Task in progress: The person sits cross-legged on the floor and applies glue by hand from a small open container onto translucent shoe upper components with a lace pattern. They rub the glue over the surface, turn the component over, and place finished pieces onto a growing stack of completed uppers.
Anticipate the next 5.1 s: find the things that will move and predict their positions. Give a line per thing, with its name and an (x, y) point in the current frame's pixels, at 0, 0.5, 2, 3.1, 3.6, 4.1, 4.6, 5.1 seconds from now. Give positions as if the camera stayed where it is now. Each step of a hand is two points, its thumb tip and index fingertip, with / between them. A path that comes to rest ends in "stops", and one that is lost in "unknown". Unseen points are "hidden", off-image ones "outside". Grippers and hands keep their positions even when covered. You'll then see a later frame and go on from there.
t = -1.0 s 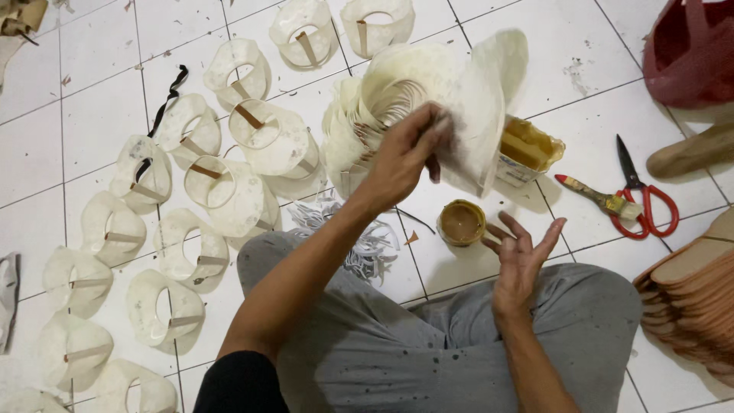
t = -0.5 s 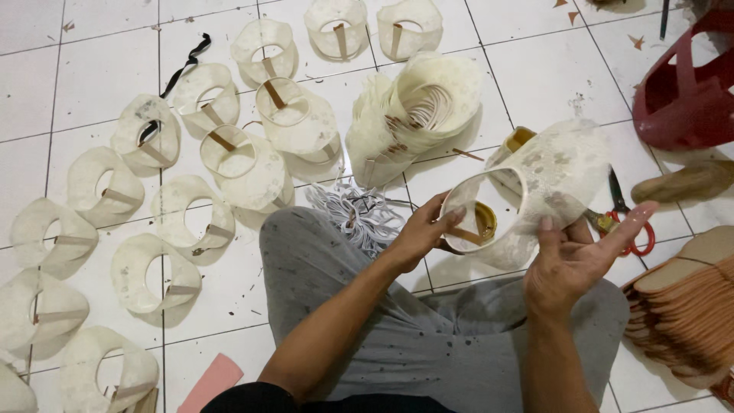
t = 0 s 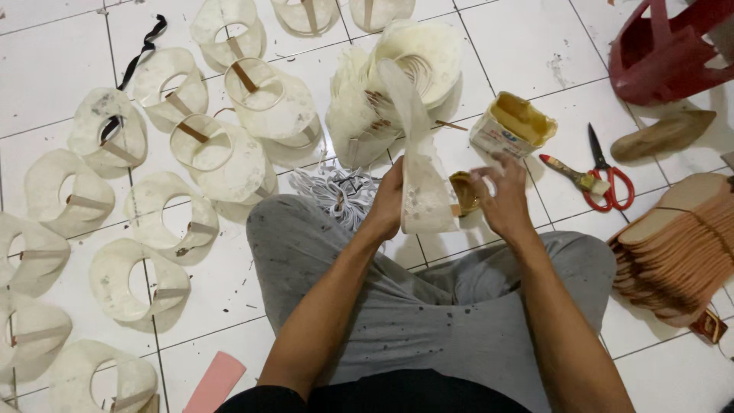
translucent lace shoe upper with brown strip: (422, 161) (401, 152) (408, 161) (411, 185) (404, 162) (411, 160) (393, 151) (392, 155)
left hand: (427, 184)/(427, 161) (419, 168)/(428, 164) (417, 170)/(424, 168) (425, 189)/(419, 165) (419, 177)/(420, 168) (421, 174)/(422, 172) (414, 177)/(420, 171) (404, 176)/(408, 160)
right hand: (471, 176)/(474, 171) (482, 188)/(476, 208) (482, 185)/(454, 164) (448, 216)/(474, 160) (458, 187)/(461, 181) (515, 173)/(477, 180) (500, 184)/(455, 175) (491, 190)/(449, 184)

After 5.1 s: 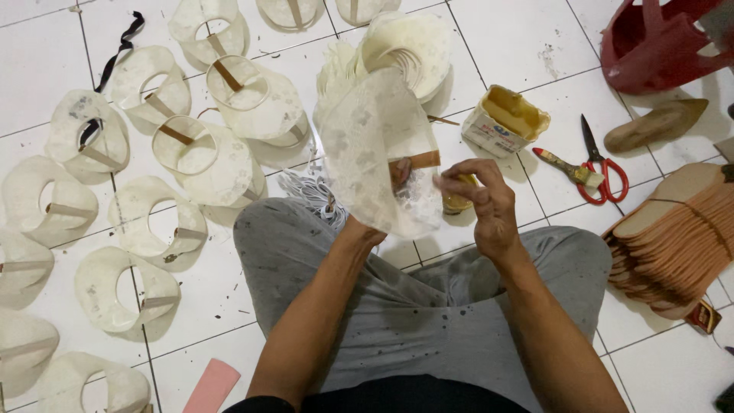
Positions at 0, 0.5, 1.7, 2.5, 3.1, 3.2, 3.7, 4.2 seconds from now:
translucent lace shoe upper with brown strip: (382, 153) (401, 226) (384, 212) (361, 208) (367, 205) (369, 207) (368, 212) (356, 206)
left hand: (395, 174)/(399, 158) (391, 164)/(399, 153) (404, 169)/(410, 164) (397, 190)/(405, 189) (395, 183)/(398, 192) (396, 184)/(402, 192) (388, 180)/(396, 185) (377, 172)/(384, 173)
right hand: (483, 190)/(440, 182) (451, 197)/(458, 196) (484, 204)/(433, 189) (450, 178)/(445, 170) (472, 175)/(449, 178) (484, 170)/(437, 175) (483, 177)/(424, 185) (430, 195)/(426, 176)

